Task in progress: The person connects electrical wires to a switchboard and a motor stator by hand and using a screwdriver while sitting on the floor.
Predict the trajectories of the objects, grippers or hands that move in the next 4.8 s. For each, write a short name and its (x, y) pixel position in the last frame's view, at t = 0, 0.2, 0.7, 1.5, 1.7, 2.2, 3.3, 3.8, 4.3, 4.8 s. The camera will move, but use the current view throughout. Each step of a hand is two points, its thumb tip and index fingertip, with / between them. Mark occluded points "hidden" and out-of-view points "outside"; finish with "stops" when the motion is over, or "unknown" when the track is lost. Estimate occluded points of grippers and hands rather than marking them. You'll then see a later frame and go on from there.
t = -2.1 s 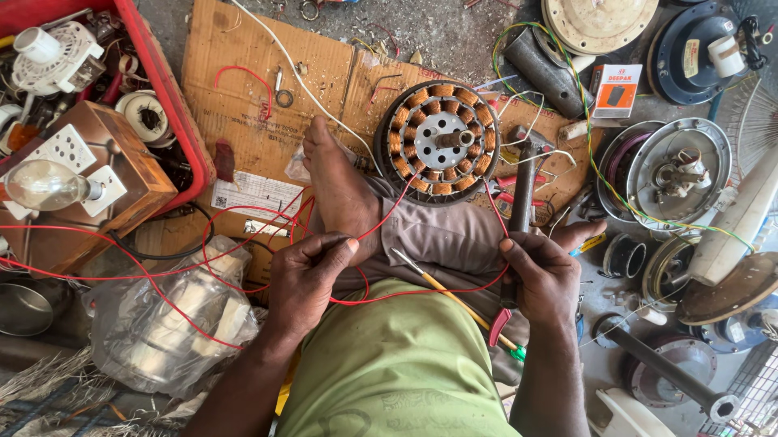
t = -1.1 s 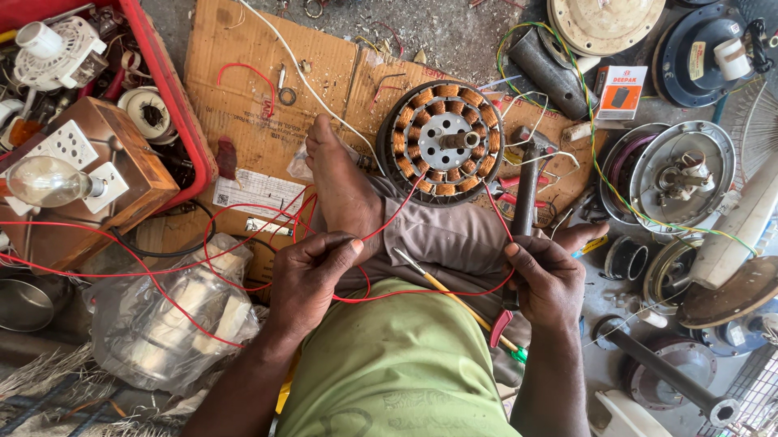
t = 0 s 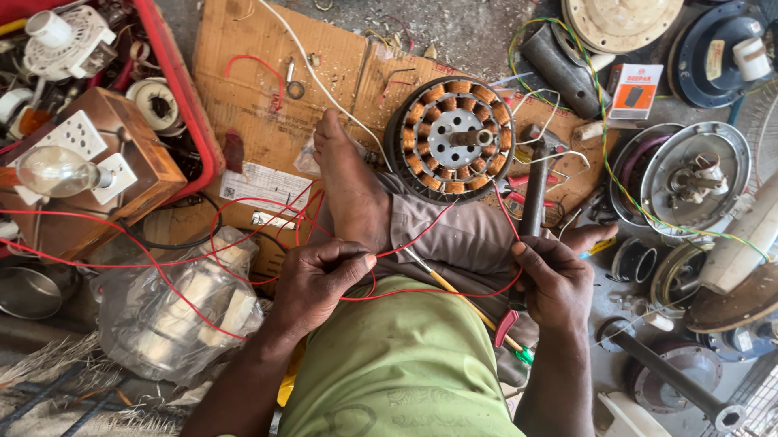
clear incandescent light bulb: (58, 171) (58, 171) (58, 171) (58, 171) (58, 171) (58, 171) (29, 157) (34, 144) (19, 157) (29, 155)
red wire lead: (393, 251) (372, 242) (374, 256) (438, 258) (431, 264) (439, 241) (422, 224) (418, 228) (392, 257) (412, 242)
red wire lead: (513, 229) (505, 231) (488, 257) (497, 229) (471, 241) (447, 233) (428, 219) (423, 225) (397, 256) (417, 239)
left hand: (362, 251)/(364, 249) (341, 249)/(343, 244) (348, 267)/(350, 262) (398, 273)/(405, 258) (394, 278)/(404, 263) outside (73, 148)/(47, 135) (71, 133)/(38, 114) (55, 156)/(15, 128) (71, 145)/(24, 126)
right hand: (520, 241)/(519, 235) (515, 246)/(513, 242) (500, 275)/(499, 269) (515, 234)/(494, 197) (487, 244)/(456, 232) (455, 253)/(439, 256) (432, 239)/(423, 243) (427, 241)/(419, 247) (406, 260)/(386, 258) (426, 250)/(414, 254)

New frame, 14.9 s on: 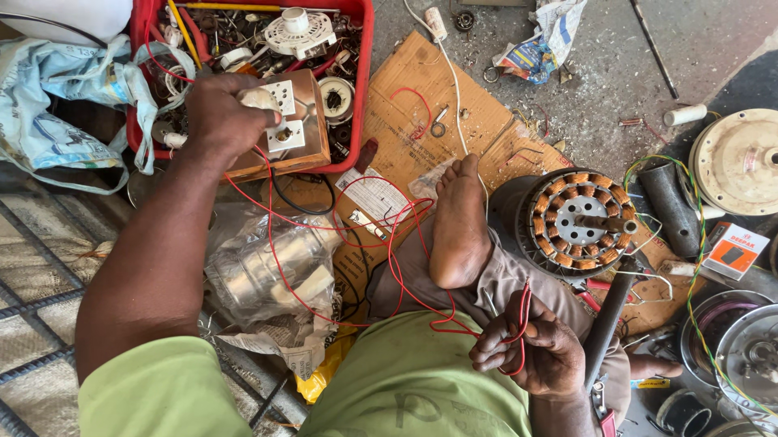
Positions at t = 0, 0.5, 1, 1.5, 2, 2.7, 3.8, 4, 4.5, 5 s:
left hand: (279, 119)/(260, 83) (281, 119)/(260, 78) (294, 121)/(270, 81) (287, 128)/(266, 85) (280, 133)/(275, 89) (280, 127)/(264, 86) (290, 119)/(266, 77) (293, 116)/(261, 69) (286, 101)/(260, 67) (261, 77)/(236, 52)

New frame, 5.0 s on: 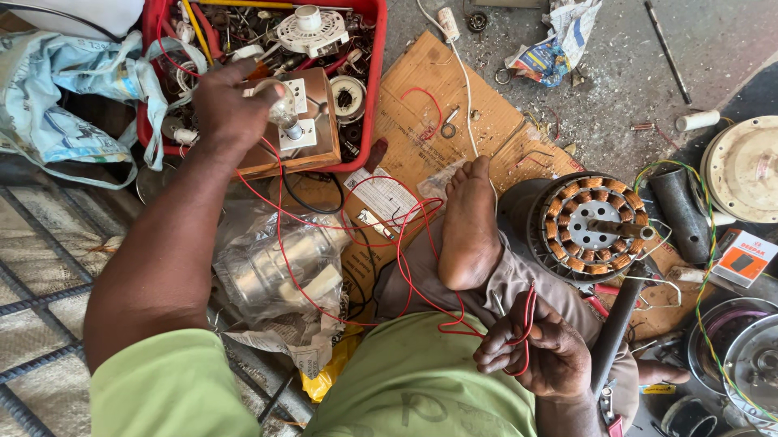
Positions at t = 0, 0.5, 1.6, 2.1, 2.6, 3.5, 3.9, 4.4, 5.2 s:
clear incandescent light bulb: (278, 104) (274, 98) (274, 98) (274, 98) (264, 141) (188, 148) (243, 198) (259, 205) (256, 231)
wooden switchboard box with white sockets: (281, 123) (281, 123) (281, 123) (281, 123) (281, 123) (281, 123) (263, 113) (272, 126) (290, 157)
red wire lead: (528, 314) (526, 307) (372, 242) (572, 336) (523, 292) stops
red wire lead: (532, 314) (531, 309) (355, 244) (559, 356) (524, 318) stops
small yellow screwdriver: hidden hidden hidden hidden hidden hidden hidden (647, 197) (550, 236)
left hand: (277, 74)/(252, 48) (211, 78)/(218, 83) unknown
right hand: (538, 328)/(518, 319) (535, 324)/(512, 310) (414, 272)/(411, 268) (634, 374)/(626, 371) (629, 277)/(632, 278) (665, 290)/(683, 288) (690, 299)/(705, 292) (694, 246)/(694, 237) (578, 255)/(578, 234)

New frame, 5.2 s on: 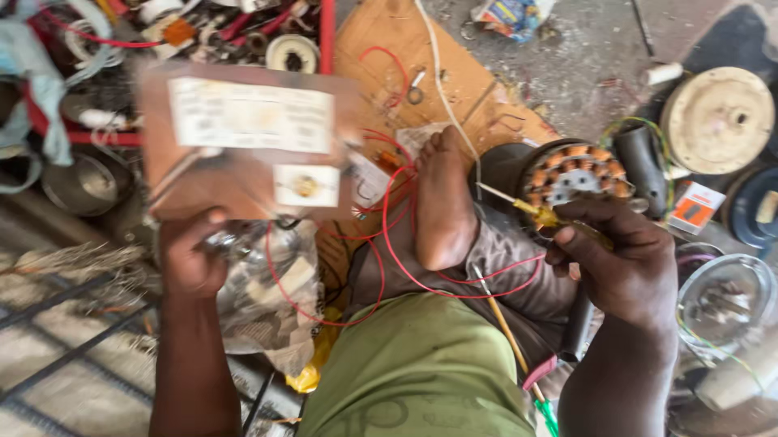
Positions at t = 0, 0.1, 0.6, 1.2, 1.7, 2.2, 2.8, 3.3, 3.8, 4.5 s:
clear incandescent light bulb: (225, 239) (263, 238) (299, 212) (303, 228) (307, 232) (309, 233) (309, 235) (312, 235) (311, 235) (306, 227)
wooden switchboard box with white sockets: (249, 143) (317, 146) (384, 157) (384, 166) stops
small yellow screwdriver: (539, 214) (517, 221) (455, 256) (442, 258) (447, 252) (443, 252) (446, 245) (447, 240) (446, 238) (457, 249)
left hand: (214, 211)/(213, 185) (256, 209)/(259, 176) (331, 187)/(326, 164) (338, 196)/(329, 168) (341, 199)/(329, 172) (343, 202)/(333, 175) (347, 204)/(325, 172) (350, 203)/(332, 168) (350, 203)/(337, 171) (344, 196)/(336, 168)
right hand: (567, 233)/(565, 210) (535, 239)/(535, 215) (464, 274)/(462, 250) (443, 274)/(448, 260) (454, 266)/(455, 252) (449, 266)/(453, 248) (450, 258)/(450, 241) (456, 254)/(450, 235) (453, 248)/(449, 232) (463, 266)/(466, 247)

